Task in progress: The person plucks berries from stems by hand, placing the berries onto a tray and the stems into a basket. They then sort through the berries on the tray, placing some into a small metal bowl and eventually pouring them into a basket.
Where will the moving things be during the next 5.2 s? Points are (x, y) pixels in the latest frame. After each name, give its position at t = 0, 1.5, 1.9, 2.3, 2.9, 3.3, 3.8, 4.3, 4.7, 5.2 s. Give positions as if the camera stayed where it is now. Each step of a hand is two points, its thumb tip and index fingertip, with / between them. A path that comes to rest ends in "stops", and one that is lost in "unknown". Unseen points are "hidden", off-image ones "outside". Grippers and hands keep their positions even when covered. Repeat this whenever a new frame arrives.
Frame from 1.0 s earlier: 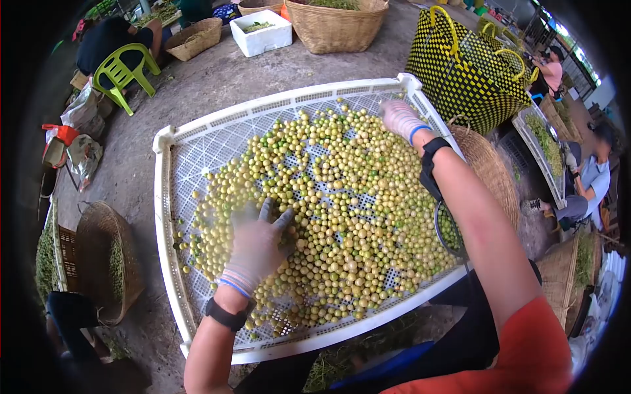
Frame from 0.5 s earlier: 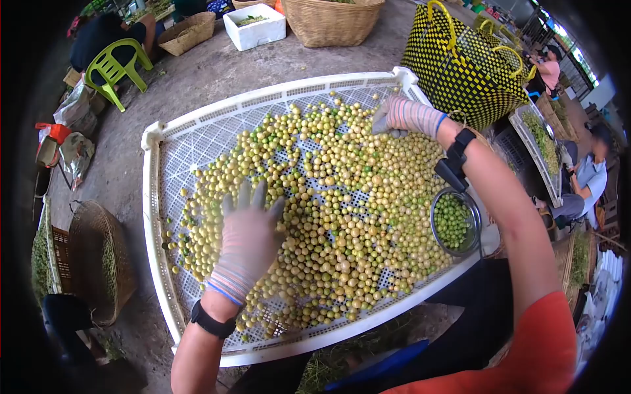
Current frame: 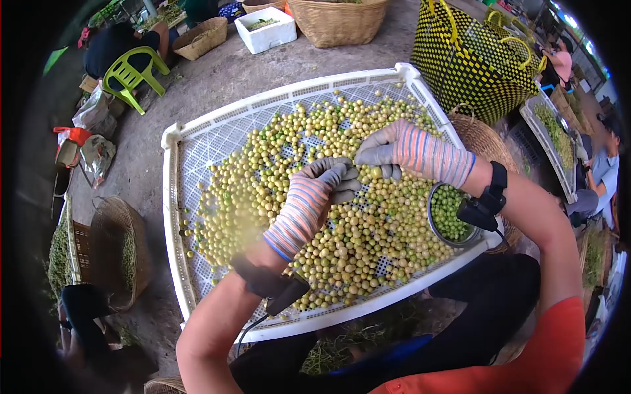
left hand: (345, 164)/(350, 163) (306, 158)/(309, 146) (283, 135)/(302, 110) (306, 147)/(307, 145) (370, 181)/(368, 179) (401, 333)/(408, 329) (419, 203)/(413, 188) (413, 158)/(423, 159) (419, 179)/(415, 183) (396, 180)/(403, 180)
right hand: (360, 162)/(359, 164) (412, 177)/(402, 172) (448, 124)/(444, 124) (433, 133)/(429, 132) (388, 181)/(390, 180) (432, 120)/(421, 109) (442, 131)/(438, 128) (423, 157)/(420, 152) (429, 173)/(428, 172) (439, 179)/(436, 177)

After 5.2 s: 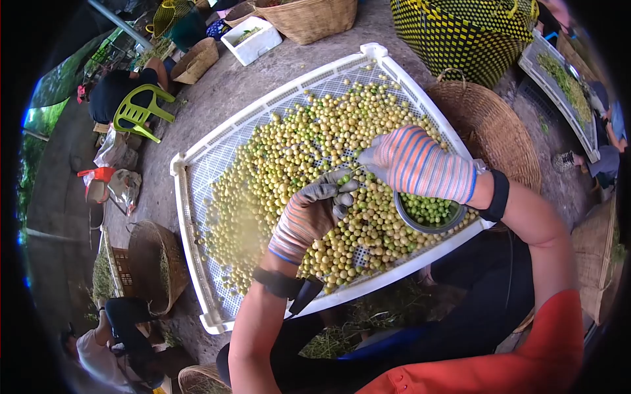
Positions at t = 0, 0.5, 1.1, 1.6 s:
left hand: (328, 177)/(346, 173) (331, 173)/(341, 176) (393, 150)/(400, 131) (340, 162)/(341, 139)
right hand: (379, 167)/(378, 164) (403, 203)/(398, 193) (393, 93)/(389, 87) (389, 114)/(393, 116)

